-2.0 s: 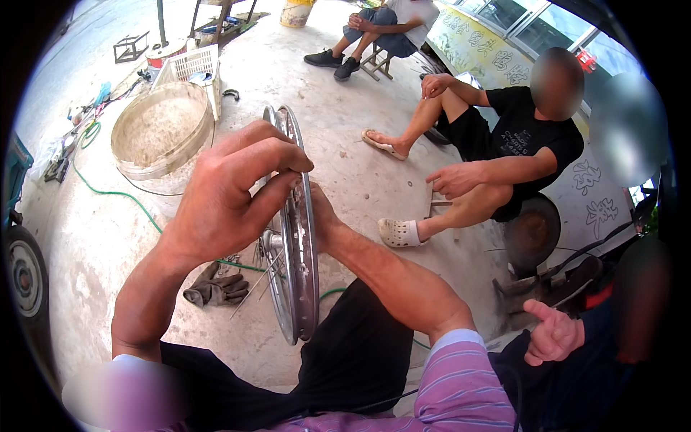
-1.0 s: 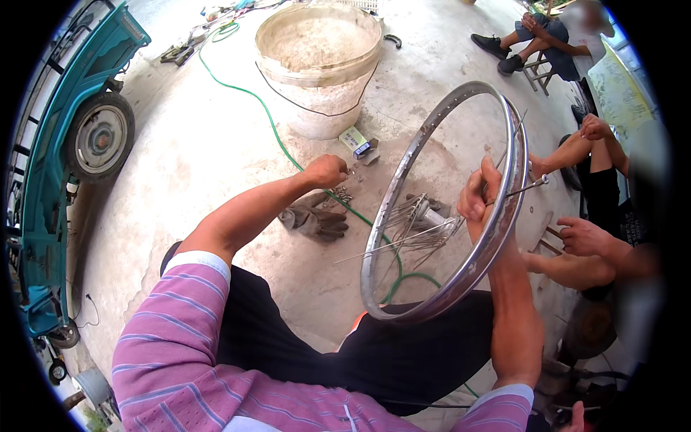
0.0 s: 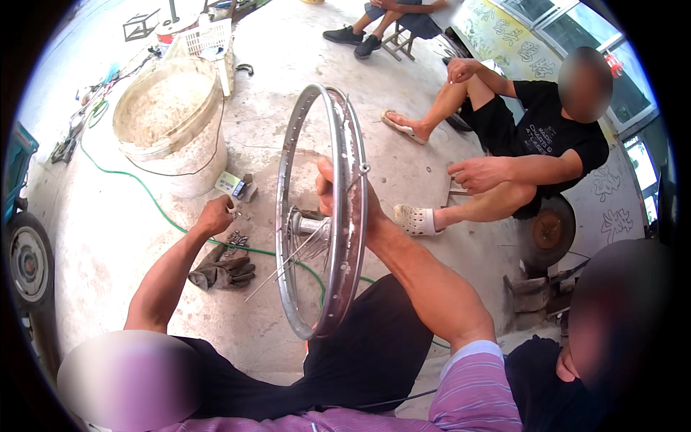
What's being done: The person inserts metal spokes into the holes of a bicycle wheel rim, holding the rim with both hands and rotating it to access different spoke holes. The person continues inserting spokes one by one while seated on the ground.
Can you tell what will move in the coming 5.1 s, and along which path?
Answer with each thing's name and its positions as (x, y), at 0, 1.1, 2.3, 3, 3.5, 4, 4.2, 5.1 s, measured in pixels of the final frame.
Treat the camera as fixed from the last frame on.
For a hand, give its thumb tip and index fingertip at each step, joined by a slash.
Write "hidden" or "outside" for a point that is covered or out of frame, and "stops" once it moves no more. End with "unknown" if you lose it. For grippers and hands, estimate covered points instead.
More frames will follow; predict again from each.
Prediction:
chrome wheel rim: (321, 211) (292, 219) (298, 222) (303, 222) (303, 220) (307, 224) stops
metal wheel hub with spokes: (309, 226) (275, 241) hidden hidden hidden hidden hidden (284, 250)
small metal spoke nipple: (232, 211) (288, 91) (278, 91) (282, 92) (284, 92) (295, 94) (294, 90) (288, 98)
left hand: (226, 215)/(228, 208) (285, 96)/(291, 88) (277, 89)/(293, 78) (276, 91)/(293, 82) (284, 90)/(292, 81) (295, 93)/(302, 86) (286, 92)/(294, 84) (290, 97)/(299, 88)
right hand: (322, 163)/(323, 181) (276, 173)/(281, 195) (270, 177)/(264, 200) (271, 177)/(267, 202) (275, 174)/(270, 203) (276, 176)/(270, 207) (275, 175)/(269, 207) (283, 180)/(276, 201)

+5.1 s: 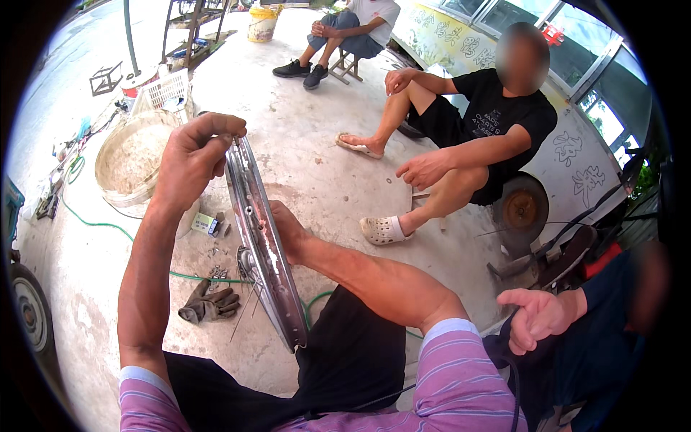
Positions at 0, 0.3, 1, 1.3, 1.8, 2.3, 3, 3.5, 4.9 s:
chrome wheel rim: (266, 240) (263, 241) (262, 240) (263, 240) (261, 238) (247, 255) (230, 244) (247, 238) (263, 234)
metal wheel hub with spokes: (250, 265) (247, 264) (246, 264) (245, 265) (241, 260) (238, 271) (245, 257) (229, 250) (243, 272)
small metal spoke nipple: (233, 138) (235, 141) (239, 137) (241, 136) (248, 145) (244, 157) (224, 157) hidden hidden
left hand: (235, 138)/(241, 129) (236, 141)/(242, 132) (235, 138)/(241, 131) (238, 140)/(242, 131) (249, 153)/(250, 139) (239, 163)/(248, 149) (217, 161)/(229, 154) (229, 158)/(214, 127) (270, 237)/(269, 196)
right hand: (241, 206)/(238, 224) (241, 206)/(233, 217) (239, 207)/(234, 220) (241, 203)/(237, 224) (238, 209)/(239, 219) (232, 231)/(235, 241) (234, 213)/(221, 231) (242, 208)/(231, 227) (248, 226)/(240, 203)

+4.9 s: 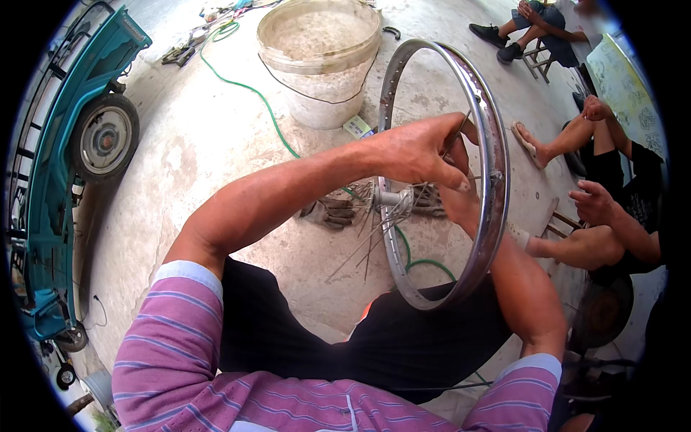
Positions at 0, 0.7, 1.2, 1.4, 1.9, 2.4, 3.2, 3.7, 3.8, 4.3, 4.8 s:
chrome wheel rim: (444, 175) (436, 173) (436, 172) (432, 169) (427, 164) (419, 165) (420, 181) (421, 181) (423, 182) (426, 173) (434, 170)
metal wheel hub with spokes: (394, 200) (384, 196) (384, 196) (383, 195) (384, 197) (380, 199) (381, 215) (381, 218) (382, 219) (386, 207) (374, 191)
left hand: (460, 185)/(472, 142) (446, 168)/(452, 132) (450, 175)/(449, 129) (441, 165)/(447, 132) (447, 174)/(452, 132) (454, 182)/(460, 139) (460, 221)/(484, 179) (463, 226)/(484, 184) (465, 228)/(486, 185) (466, 209)/(486, 167) (451, 192)/(460, 150)
right hand: (430, 157)/(428, 129) (405, 203)/(405, 196) (405, 202)/(404, 202) (404, 200)/(409, 197) (421, 205)/(418, 193) (451, 173)/(434, 178) (470, 163)/(450, 162) (476, 158)/(453, 154) (481, 157)/(456, 152) (481, 145)/(454, 138) (461, 122)/(445, 110)

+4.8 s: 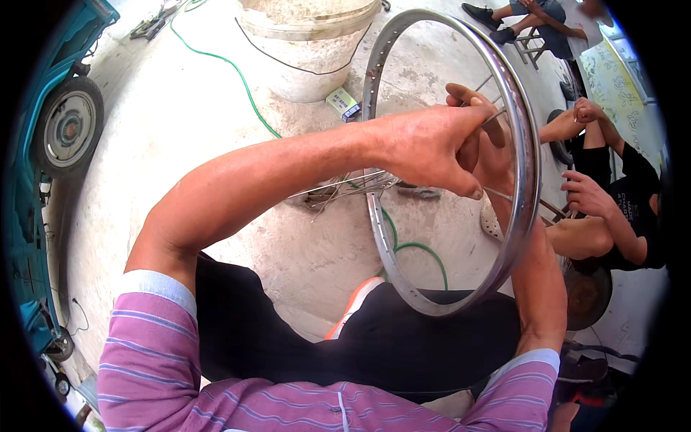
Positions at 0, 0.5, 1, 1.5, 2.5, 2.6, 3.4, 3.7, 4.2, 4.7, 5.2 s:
chrome wheel rim: (450, 162) (417, 177) (422, 183) (425, 181) (416, 164) (414, 162) (424, 164) (427, 167) (405, 161) (438, 170) (440, 170)
metal wheel hub with spokes: (376, 180) (405, 168) (408, 169) (417, 173) (378, 184) (377, 182) (375, 180) (380, 185) (361, 184) (396, 177) hidden
left hand: (470, 192)/(479, 142) (425, 166)/(444, 91) (421, 168)/(441, 90) (422, 173)/(444, 95) (424, 175)/(438, 106) (427, 175)/(437, 108) (423, 181)/(449, 122) (431, 195)/(451, 135) (410, 65)/(449, 86) (502, 144)/(491, 152) (495, 182)/(482, 196)
right hand: (481, 111)/(459, 93) (443, 81)/(420, 76) (439, 80)/(418, 76) (433, 87)/(420, 79) (423, 88)/(429, 79) (423, 87)/(428, 81) (437, 71)/(424, 97) (436, 78)/(434, 117) (414, 94)/(399, 113) (466, 79)/(452, 99) (464, 115)/(455, 126)

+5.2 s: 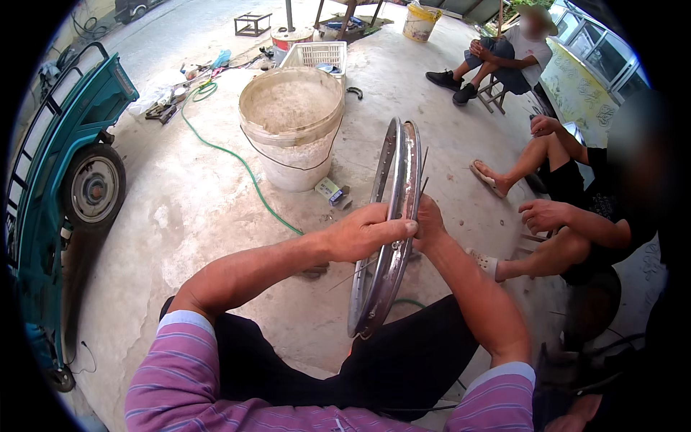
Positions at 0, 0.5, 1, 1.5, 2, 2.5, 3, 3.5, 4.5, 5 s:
chrome wheel rim: (387, 229) (388, 226) (390, 222) (394, 226) (399, 231) (399, 232) (403, 232) (399, 238) (403, 231) (402, 232)
small metal spoke nipple: hidden hidden hidden hidden hidden hidden hidden hidden (331, 216) (388, 156)
left hand: (411, 225)/(412, 238) (411, 228)/(412, 241) (414, 219)/(412, 237) (419, 231)/(417, 246) (423, 235)/(422, 252) (425, 237)/(421, 255) (431, 247)/(425, 252) (328, 219)/(325, 217) (326, 215)/(326, 214) (382, 160)/(392, 149)
right hand: (406, 185)/(401, 195) (394, 195)/(391, 201) (396, 201)/(391, 200) (424, 181)/(405, 191) (423, 190)/(408, 203) (434, 187)/(408, 205) (421, 198)/(412, 201) (439, 199)/(426, 202) (432, 179)/(410, 190) (436, 185)/(418, 192)

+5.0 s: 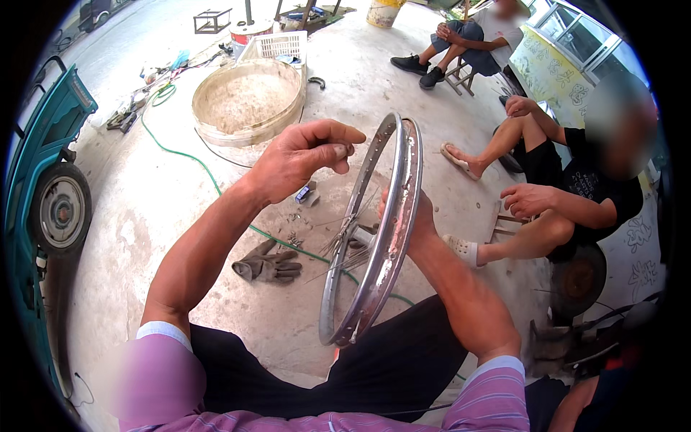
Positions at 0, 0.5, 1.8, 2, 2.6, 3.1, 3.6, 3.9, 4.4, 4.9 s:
chrome wheel rim: (373, 229) (368, 230) (361, 231) (363, 232) (362, 235) (365, 233) (371, 225) (371, 226) (366, 232) (347, 245)
metal wheel hub with spokes: (364, 237) (356, 237) (347, 240) (349, 241) (350, 243) (354, 244) (360, 237) (361, 237) (351, 239) (327, 245)
small metal spoke nipple: (350, 149) (386, 164) (394, 180) (393, 182) (388, 176) hidden hidden hidden hidden hidden
small metal spoke nipple: hidden hidden hidden hidden hidden hidden hidden hidden (327, 133) (358, 135)
left hand: (342, 154)/(354, 140) (380, 169)/(391, 153) (379, 187)/(400, 173) (384, 187)/(404, 174) (378, 182)/(404, 176) (282, 214)/(278, 214) (266, 229)/(265, 227) (273, 232)/(272, 228) (326, 139)/(325, 134) (356, 138)/(365, 131)
right hand: (405, 175)/(385, 184) (388, 174)/(373, 177) (385, 176)/(361, 171) (393, 173)/(364, 171) (394, 180)/(371, 186) (407, 186)/(398, 197) (401, 187)/(394, 195) (400, 187)/(393, 198) (387, 187)/(373, 197) (370, 178)/(339, 194)

